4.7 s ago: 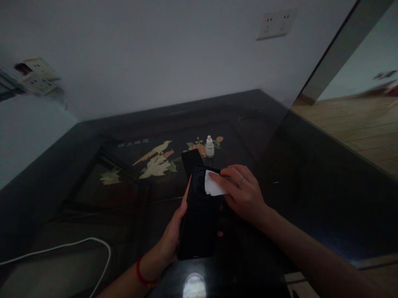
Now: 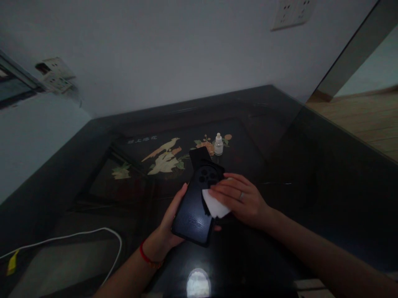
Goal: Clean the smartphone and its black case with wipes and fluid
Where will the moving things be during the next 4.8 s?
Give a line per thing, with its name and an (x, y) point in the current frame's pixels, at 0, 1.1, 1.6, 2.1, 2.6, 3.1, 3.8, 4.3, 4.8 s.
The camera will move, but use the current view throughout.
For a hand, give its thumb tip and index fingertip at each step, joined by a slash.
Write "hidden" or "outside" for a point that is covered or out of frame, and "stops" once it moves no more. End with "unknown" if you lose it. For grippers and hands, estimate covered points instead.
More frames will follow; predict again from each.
black phone case: (199, 204) (196, 202) (195, 203) (199, 206) (197, 202) (200, 205) (213, 214) (197, 199) (201, 203)
white wipe: (216, 203) (217, 201) (226, 192) (219, 202) (214, 228) (228, 192) (211, 215) (211, 241) (203, 244)
left hand: (189, 185)/(208, 189) (187, 183)/(206, 189) (187, 184)/(206, 189) (191, 186)/(210, 190) (188, 187)/(207, 190) (191, 187)/(211, 194) (202, 194)/(217, 206) (185, 187)/(213, 195) unknown
right hand: (222, 201)/(211, 196) (229, 199)/(208, 200) (232, 196)/(215, 192) (219, 214)/(208, 206) (217, 224)/(208, 220) (231, 202)/(216, 192) (216, 224)/(203, 213) (213, 248)/(204, 242) (214, 244)/(197, 234)

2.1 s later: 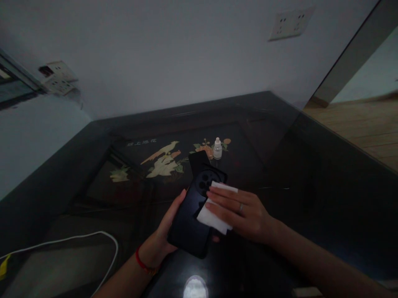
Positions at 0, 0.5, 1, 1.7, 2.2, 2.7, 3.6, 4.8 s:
black phone case: (197, 211) (196, 207) (199, 210) (211, 219) (196, 204) (200, 207) (206, 215) hidden
white wipe: (217, 207) (212, 234) (226, 197) (209, 220) (209, 247) (200, 250) (214, 217) (217, 211)
left hand: (190, 191)/(209, 195) (187, 191)/(206, 194) (190, 191)/(210, 198) (201, 199)/(215, 211) (183, 191)/(212, 200) unknown
right hand: (217, 219)/(206, 211) (216, 230)/(206, 225) (229, 208)/(214, 197) (214, 229)/(201, 218) (211, 255)/(202, 248) (212, 250)/(195, 239) (220, 229)/(206, 218) (222, 222)/(209, 210)

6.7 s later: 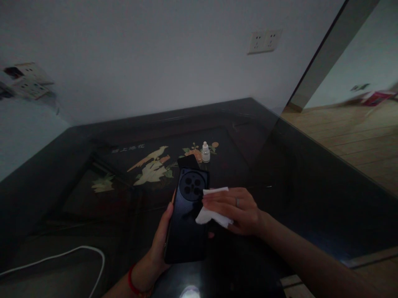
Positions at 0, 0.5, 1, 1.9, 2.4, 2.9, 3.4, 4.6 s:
black phone case: (188, 216) (184, 210) (190, 209) (200, 224) (199, 225) (200, 223) (195, 218) (192, 217)
white wipe: (215, 208) (209, 236) (213, 192) (212, 185) (208, 195) (200, 209) (206, 241) (194, 222)
left hand: (175, 202)/(198, 201) (173, 197)/(193, 192) (182, 197)/(189, 189) (192, 206)/(211, 211) (193, 207)/(210, 211) (191, 204)/(202, 213) (182, 199)/(210, 204) (181, 197)/(205, 202)
right hand: (217, 224)/(204, 212) (220, 241)/(199, 231) (210, 194)/(201, 193) (213, 200)/(200, 189) (210, 203)/(197, 193) (203, 217)/(192, 206) (208, 245)/(196, 238) (196, 242)/(180, 229)

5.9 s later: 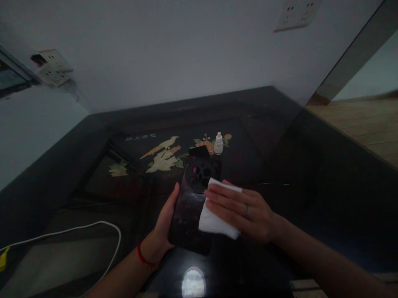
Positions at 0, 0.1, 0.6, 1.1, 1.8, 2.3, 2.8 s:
black phone case: (195, 206) (199, 210) (211, 218) (193, 198) (210, 215) (207, 223) (212, 207)
white wipe: (220, 209) (241, 179) (239, 184) (228, 210) (255, 168) (237, 213) (248, 187)
left hand: (183, 183)/(210, 185) (188, 186)/(216, 191) (203, 193)/(230, 206) (181, 182)/(206, 183) (198, 213)/(212, 190) (208, 233)/(212, 187) (220, 241)/(207, 185)
right hand: (228, 215)/(211, 201) (241, 199)/(225, 180) (246, 200)/(227, 179) (240, 226)/(214, 202) (250, 170)/(239, 167) (242, 214)/(226, 201) (247, 189)/(233, 188)

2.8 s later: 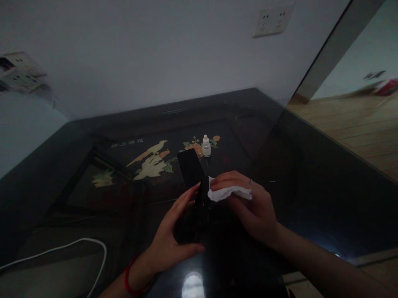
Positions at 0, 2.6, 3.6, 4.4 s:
black phone case: (195, 214) hidden (195, 239) (186, 229)
white wipe: (228, 191) (229, 170) (200, 216) (203, 205)
right hand: (226, 194)/(213, 193) (225, 166)/(218, 167) (209, 225)/(190, 206) (210, 229)/(192, 202)

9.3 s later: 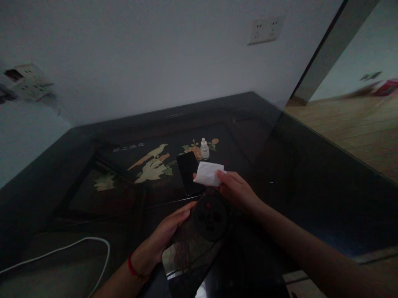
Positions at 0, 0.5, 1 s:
black phone case: (196, 243) (189, 222) (197, 231)
white wipe: (209, 174) (220, 168) (214, 173)
left hand: (192, 212)/(202, 201) (183, 196)/(190, 184) (189, 204)/(196, 194)
right hand: (217, 169)/(202, 178) (226, 170)/(214, 178) (222, 174)/(209, 182)

